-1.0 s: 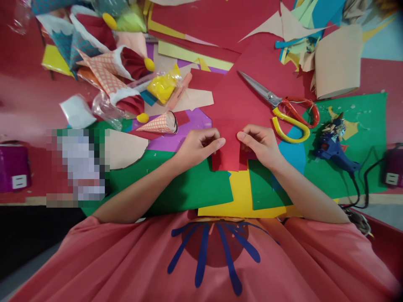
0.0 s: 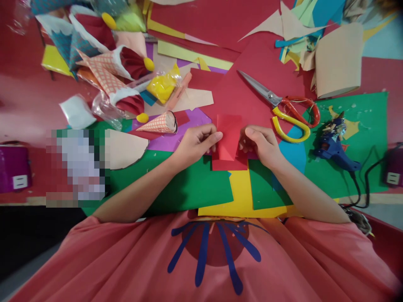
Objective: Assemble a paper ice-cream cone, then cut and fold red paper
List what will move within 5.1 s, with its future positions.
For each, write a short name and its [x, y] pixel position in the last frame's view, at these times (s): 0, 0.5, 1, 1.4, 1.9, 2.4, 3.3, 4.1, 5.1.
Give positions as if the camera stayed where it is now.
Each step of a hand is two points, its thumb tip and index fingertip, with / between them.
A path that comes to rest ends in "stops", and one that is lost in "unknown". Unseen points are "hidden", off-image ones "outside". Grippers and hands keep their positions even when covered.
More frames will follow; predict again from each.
right hand: [244, 126]/[240, 145] [233, 139]/[242, 150] [232, 137]/[238, 148] [237, 131]/[238, 147] [231, 139]/[237, 149] [238, 129]/[243, 139] [237, 133]/[239, 149] [234, 133]/[239, 147] [230, 139]/[238, 151]

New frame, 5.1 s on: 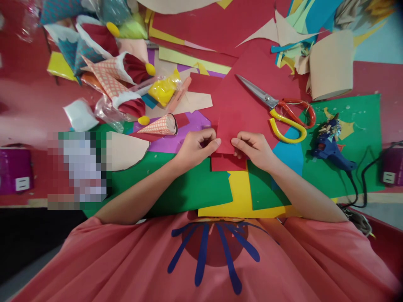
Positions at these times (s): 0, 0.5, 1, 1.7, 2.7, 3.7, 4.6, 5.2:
small red paper square: [229, 133] [227, 133] [232, 128] [229, 132] [226, 136] [228, 135] [235, 144] [232, 144]
left hand: [224, 140]/[210, 148] [231, 145]/[219, 150] [224, 137]/[209, 147] [219, 139]/[212, 146] [215, 139]/[209, 145] [220, 131]/[211, 144] [222, 145]/[217, 152] [228, 153]/[225, 151]
right hand: [229, 140]/[237, 152] [228, 142]/[235, 153] [232, 135]/[238, 147] [229, 141]/[238, 151] [228, 144]/[237, 155] [237, 135]/[237, 147] [225, 150]/[237, 151] [226, 146]/[234, 152]

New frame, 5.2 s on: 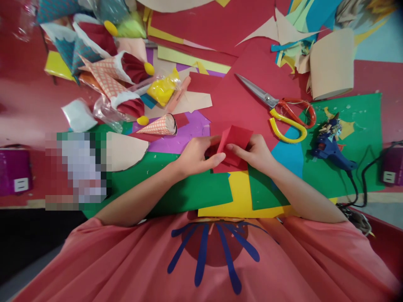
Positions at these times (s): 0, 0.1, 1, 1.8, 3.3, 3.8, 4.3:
small red paper square: [232, 144] [230, 142] [221, 129] [233, 123] [231, 133] [229, 137] [228, 139]
left hand: [228, 154]/[224, 151] [223, 146]/[225, 147] [219, 131]/[215, 127] [212, 132]/[209, 107] [220, 138]/[214, 138] [226, 141]/[222, 121] [222, 138]/[224, 128]
right hand: [226, 146]/[234, 152] [227, 144]/[234, 151] [244, 135]/[243, 112] [241, 134]/[241, 128] [236, 138]/[250, 128] [232, 139]/[242, 126] [230, 140]/[235, 130]

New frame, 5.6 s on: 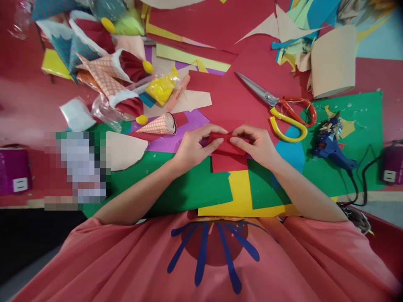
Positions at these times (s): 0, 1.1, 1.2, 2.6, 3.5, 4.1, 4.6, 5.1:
left hand: [222, 138]/[226, 133] [222, 139]/[226, 137] [223, 140]/[226, 138] [222, 142]/[226, 141] [225, 136]/[215, 141] [225, 135]/[214, 141] [225, 132]/[213, 140] [226, 136]/[214, 145]
right hand: [228, 139]/[231, 141] [228, 141]/[231, 144] [228, 141]/[230, 144] [229, 145]/[232, 147] [230, 139]/[238, 142] stops

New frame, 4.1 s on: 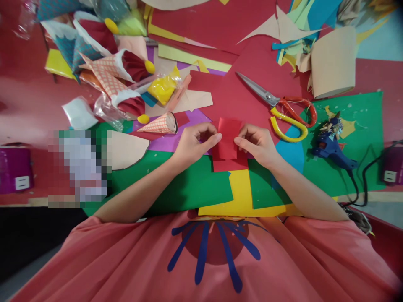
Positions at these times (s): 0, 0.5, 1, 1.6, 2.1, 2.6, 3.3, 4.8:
small red paper square: [229, 139] [227, 140] [229, 147] [229, 150] [227, 151] [229, 141] [229, 139] [230, 130]
left hand: [226, 134]/[214, 140] [226, 131]/[214, 139] [227, 135]/[215, 144] [227, 137]/[214, 149] [222, 131]/[215, 142] [229, 134]/[211, 146] stops
right hand: [231, 141]/[240, 143] [229, 144]/[239, 145] [232, 139]/[238, 143] [231, 139]/[242, 144] [230, 142]/[241, 146] [242, 125]/[241, 141] [233, 135]/[241, 145] [237, 130]/[240, 142]

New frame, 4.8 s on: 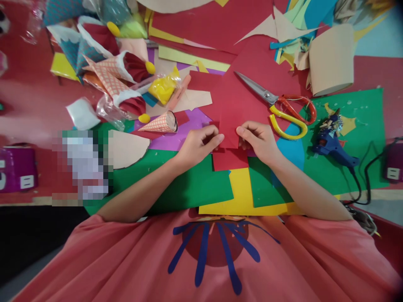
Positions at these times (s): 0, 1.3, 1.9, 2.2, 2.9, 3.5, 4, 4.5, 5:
small red paper square: [229, 128] [229, 129] [232, 123] [233, 124] [234, 127] [237, 135] [236, 132] [236, 136] [229, 132]
left hand: [227, 134]/[214, 145] [220, 137]/[227, 119] [227, 137]/[225, 138] [225, 139]/[227, 135] [225, 134]/[220, 127] [226, 141]/[225, 134] [228, 141]/[225, 134] [231, 146]/[225, 135] [225, 132]/[222, 130]
right hand: [236, 127]/[240, 140] [235, 128]/[239, 139] [238, 123]/[242, 135] [239, 123]/[242, 135] [244, 119]/[244, 136] [249, 115]/[246, 131] [239, 131]/[239, 132] [225, 147]/[229, 147] [231, 137]/[233, 141]

